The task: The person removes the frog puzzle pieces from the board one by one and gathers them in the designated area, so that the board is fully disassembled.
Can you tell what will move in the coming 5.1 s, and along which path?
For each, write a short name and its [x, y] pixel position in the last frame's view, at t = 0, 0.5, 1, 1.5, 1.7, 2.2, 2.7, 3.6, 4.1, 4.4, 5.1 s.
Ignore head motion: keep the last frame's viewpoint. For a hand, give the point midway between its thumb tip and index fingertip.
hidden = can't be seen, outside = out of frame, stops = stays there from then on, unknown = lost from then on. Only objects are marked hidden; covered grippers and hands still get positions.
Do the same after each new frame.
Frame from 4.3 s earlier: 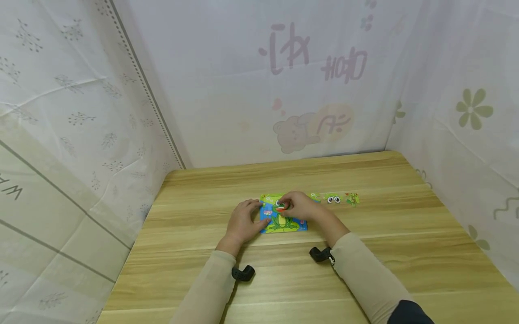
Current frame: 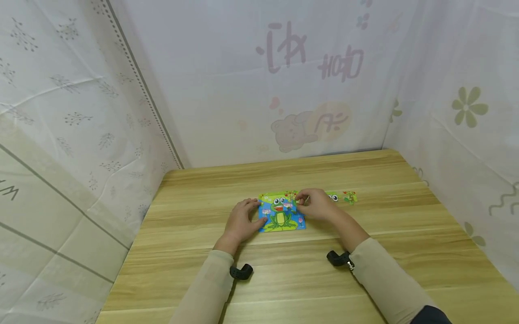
blue puzzle piece with pink lotus: [289, 206] [303, 207] [312, 210] [315, 212] [315, 212] [315, 212] [315, 213] [314, 213] [314, 213] hidden hidden
right hand: [291, 206] [305, 208] [314, 210] [316, 212] [316, 212] [316, 212] [316, 212] [315, 208] [303, 205] [293, 205] [281, 207]

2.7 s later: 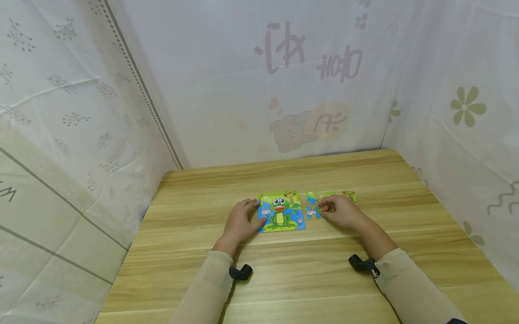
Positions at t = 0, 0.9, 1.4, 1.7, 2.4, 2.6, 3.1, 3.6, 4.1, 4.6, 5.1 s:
right hand: [315, 212] [314, 208] [302, 206] [292, 206] [280, 208] [279, 208] [278, 211] [278, 211] [279, 210] [280, 208] [282, 207]

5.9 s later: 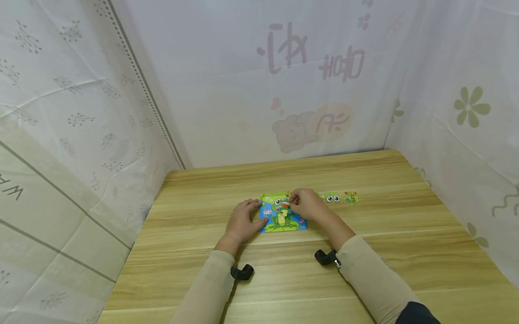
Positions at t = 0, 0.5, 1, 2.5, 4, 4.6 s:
frog mouth puzzle piece: [285, 207] [296, 206] [314, 206] [335, 213] stops
right hand: [285, 206] [297, 205] [314, 205] [337, 211] [332, 209] [307, 207]

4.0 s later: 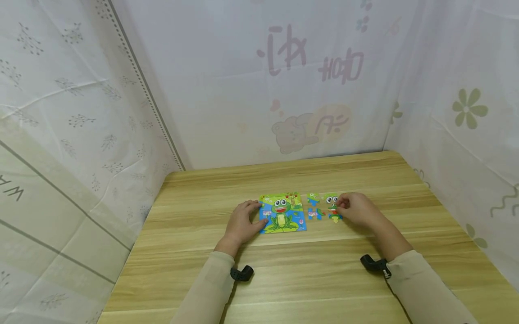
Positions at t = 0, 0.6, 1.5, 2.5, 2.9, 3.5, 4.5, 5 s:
right hand: [332, 210] [306, 208] [289, 212] stops

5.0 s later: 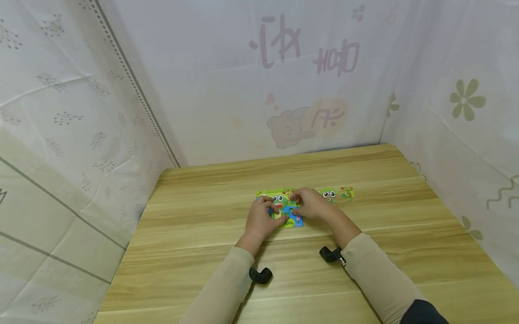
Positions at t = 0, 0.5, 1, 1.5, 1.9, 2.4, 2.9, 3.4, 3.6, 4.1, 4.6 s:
blue and green puzzle piece: [289, 209] [290, 207] [291, 206] [299, 204] [312, 204] [329, 204] [345, 205] [353, 208] stops
left hand: [277, 217] [277, 218] [274, 212] [265, 212] [257, 215] [255, 218] stops
right hand: [286, 209] [287, 209] [288, 208] [296, 206] [308, 206] [326, 207] [343, 207] [352, 211] stops

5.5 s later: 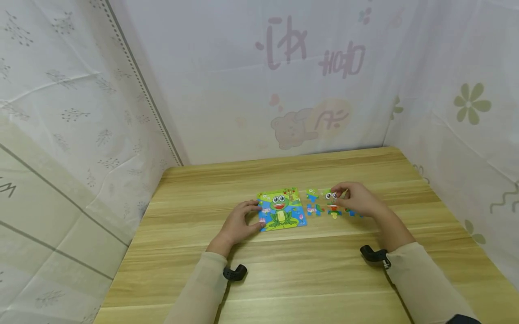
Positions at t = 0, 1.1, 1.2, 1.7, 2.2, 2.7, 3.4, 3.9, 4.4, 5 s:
lily pad corner puzzle piece: [268, 225] [268, 225] [268, 225] [269, 225] [268, 224] [269, 222] [270, 218] [271, 218] [272, 219] [284, 217]
right hand: [328, 199] [278, 213] [276, 215] [270, 222] [269, 222] [269, 222] [270, 218] [271, 217] [271, 217] [284, 217]

